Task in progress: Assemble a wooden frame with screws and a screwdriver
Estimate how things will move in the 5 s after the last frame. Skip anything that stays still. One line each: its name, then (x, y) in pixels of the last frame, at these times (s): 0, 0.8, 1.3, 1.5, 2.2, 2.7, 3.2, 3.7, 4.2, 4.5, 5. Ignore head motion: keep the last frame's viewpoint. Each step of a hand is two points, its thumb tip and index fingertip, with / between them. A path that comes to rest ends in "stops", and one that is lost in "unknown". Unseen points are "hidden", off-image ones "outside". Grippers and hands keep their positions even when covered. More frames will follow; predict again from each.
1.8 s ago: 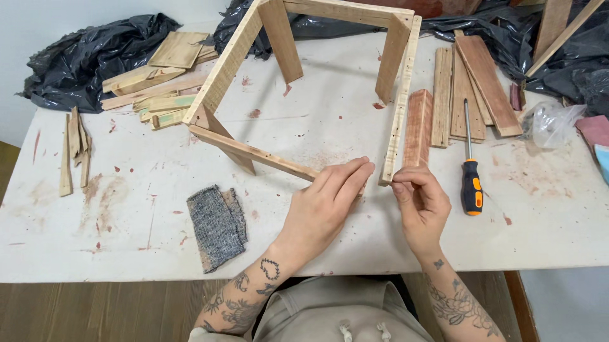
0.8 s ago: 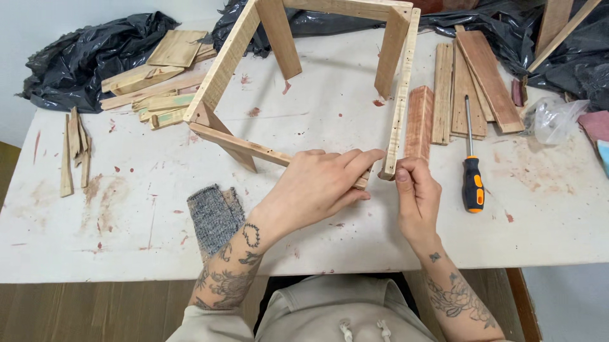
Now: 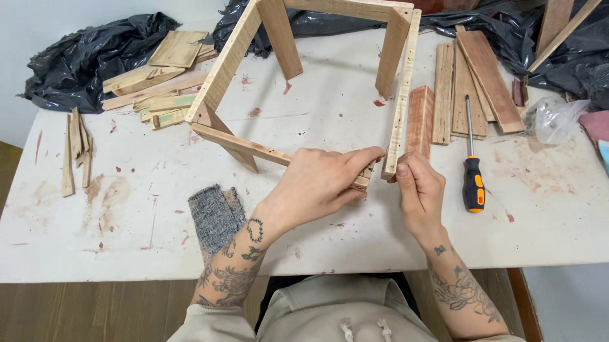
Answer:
wooden frame with four legs: (303, 89) (303, 89) (306, 90) (306, 91) (304, 95) (304, 97) (308, 93) (317, 91) (312, 92) (306, 95) (301, 99)
left hand: (358, 196)/(377, 152) (358, 195)/(377, 148) (361, 196)/(376, 151) (360, 197)/(376, 151) (359, 199)/(374, 154) (359, 201)/(372, 156) (363, 205)/(374, 160) (363, 208)/(374, 165) (361, 208)/(370, 164) (357, 207)/(363, 168) (353, 208)/(356, 171)
right hand: (403, 163)/(391, 180) (396, 168)/(388, 186) (400, 171)/(391, 188) (398, 173)/(390, 190) (396, 177)/(388, 194) (392, 182)/(385, 198) (389, 181)/(384, 196) (384, 186)/(378, 203) stops

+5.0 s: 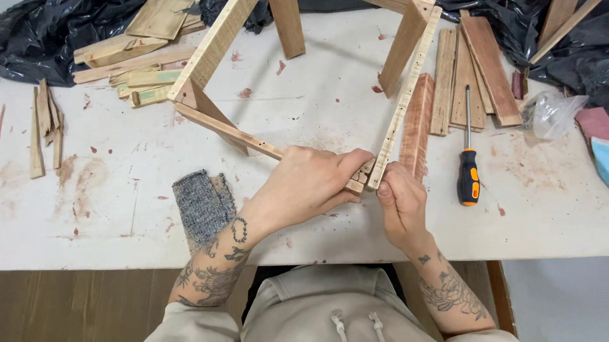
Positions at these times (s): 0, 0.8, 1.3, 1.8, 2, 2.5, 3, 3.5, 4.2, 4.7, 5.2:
wooden frame with four legs: (303, 81) (309, 68) (313, 69) (306, 65) (303, 67) (303, 64) stops
black and orange screwdriver: (468, 155) (468, 155) (470, 157) (488, 174) (493, 207) (440, 234) (446, 235) (458, 239) (465, 236) (458, 237) (465, 239)
small dark screw: hidden hidden (386, 178) (363, 178) (359, 181) (343, 186) (346, 185) (357, 183) (365, 182) stops
left hand: (355, 201)/(360, 162) (376, 190)/(394, 155) (375, 181)/(378, 163) (358, 180)/(356, 165) (361, 184)/(353, 165) (341, 187)/(338, 175) (351, 186)/(339, 180) (357, 182)/(348, 175) (363, 179)/(355, 175) stops
right hand: (386, 183)/(378, 199) (385, 177)/(377, 185) (458, 168)/(477, 161) (487, 190)/(491, 192) (495, 232)/(496, 221) (457, 253)/(465, 229) (466, 252)/(474, 232) (478, 258)/(489, 237) (485, 247)/(497, 234) (479, 258)/(485, 234) (483, 247)/(498, 241)

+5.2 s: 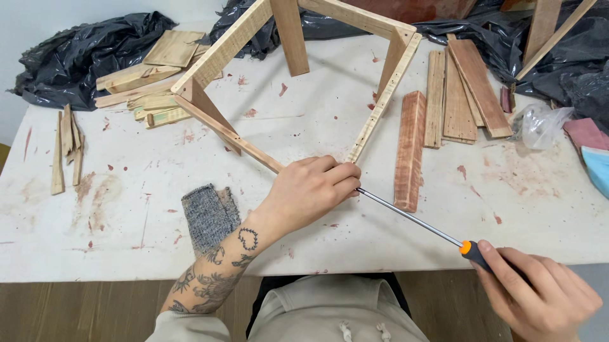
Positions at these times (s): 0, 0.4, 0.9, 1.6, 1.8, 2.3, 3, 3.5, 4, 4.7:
left hand: (357, 189)/(348, 183) (358, 189)/(348, 184) (357, 188)/(347, 183) (358, 189)/(348, 182) (359, 189)/(349, 181) (359, 187)/(349, 182) (359, 191)/(352, 175) (356, 185)/(340, 188) (352, 184)/(339, 187) (328, 185)/(359, 165)
right hand: (474, 250)/(486, 244) (484, 256)/(487, 252) (468, 265)/(474, 245) (467, 269)/(466, 251) (468, 266)/(462, 256) (467, 273)/(468, 253) (476, 272)/(487, 254) (473, 280)/(485, 258) (486, 264)/(483, 264) (484, 255)/(492, 255)

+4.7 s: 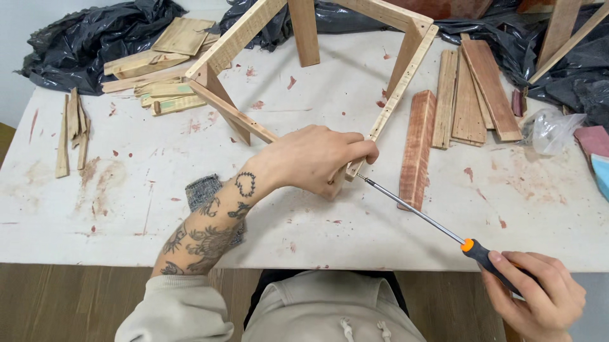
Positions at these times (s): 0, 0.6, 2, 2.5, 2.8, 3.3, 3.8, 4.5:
black and orange screwdriver: (460, 240) (457, 238) (445, 237) (451, 239) (442, 241) (447, 241) (453, 240) (447, 237)
left hand: (334, 178)/(366, 159) (343, 184)/(357, 161) (350, 180)/(347, 163) (350, 176)/(351, 164) stops
right hand: (486, 256)/(495, 256) (486, 255)/(495, 252) (472, 265)/(476, 241) (473, 262)/(482, 247) (473, 258)/(471, 257) (487, 258)/(480, 231) (486, 262)/(484, 257) (475, 281)/(475, 251)

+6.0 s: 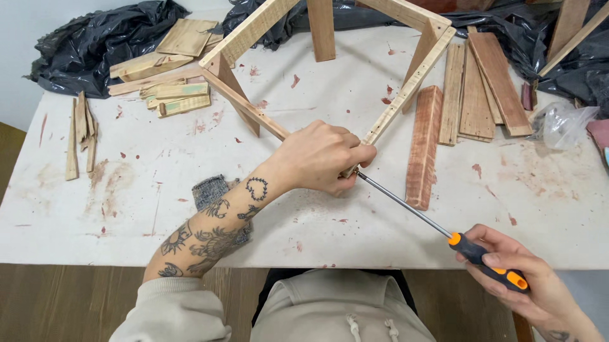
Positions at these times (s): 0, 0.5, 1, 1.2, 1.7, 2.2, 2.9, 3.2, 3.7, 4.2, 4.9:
black and orange screwdriver: (448, 235) (452, 241) (455, 238) (461, 235) (457, 234) (453, 231) (453, 237) (447, 236) (453, 235) (456, 229) (450, 233)
left hand: (350, 171)/(354, 159) (352, 171)/(354, 161) (341, 179)/(349, 139) (338, 187)/(327, 150) (350, 180)/(326, 152) (351, 180)/(321, 157) (349, 180)/(322, 150) (352, 181)/(322, 152) stops
right hand: (486, 261)/(472, 245) (477, 268)/(475, 253) (480, 280)/(477, 246) (495, 257)/(485, 244) (487, 265)/(470, 243) (492, 249)/(487, 227) (487, 258)/(474, 251) (487, 253)/(470, 243) (487, 259)/(482, 251) (498, 254)/(490, 228) (484, 250)/(463, 249)

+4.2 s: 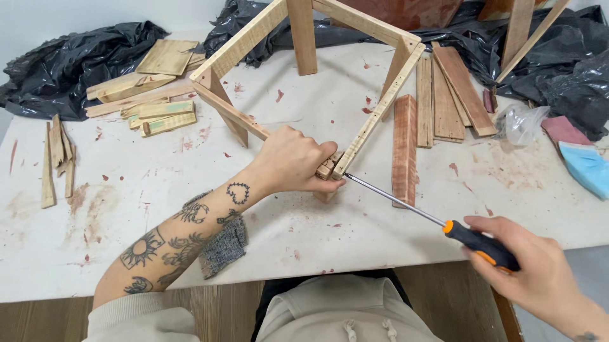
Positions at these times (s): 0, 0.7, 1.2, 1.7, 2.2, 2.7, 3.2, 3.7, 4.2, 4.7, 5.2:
black and orange screwdriver: (441, 223) (435, 228) (440, 225) (442, 221) (436, 229) (441, 219) (435, 224) (429, 224) (463, 204) (458, 181) (425, 183)
left hand: (343, 184)/(312, 158) (344, 184)/(315, 159) (346, 183)/(316, 157) (346, 181)/(317, 155) (347, 180)/(318, 156) (351, 176)/(349, 147) (335, 162)/(339, 150) (328, 156)/(337, 147) (324, 159)/(337, 144) (294, 153)/(270, 96) (202, 94)/(229, 96)
right hand: (479, 242)/(470, 219) (467, 240)/(448, 242) (463, 246)/(473, 231) (466, 243)/(476, 224) (465, 234)/(454, 244) (460, 241)/(473, 224) (450, 251)/(464, 229) (457, 233)/(458, 248) (484, 227)/(482, 220) (427, 193)/(440, 179) (334, 175)/(347, 153)

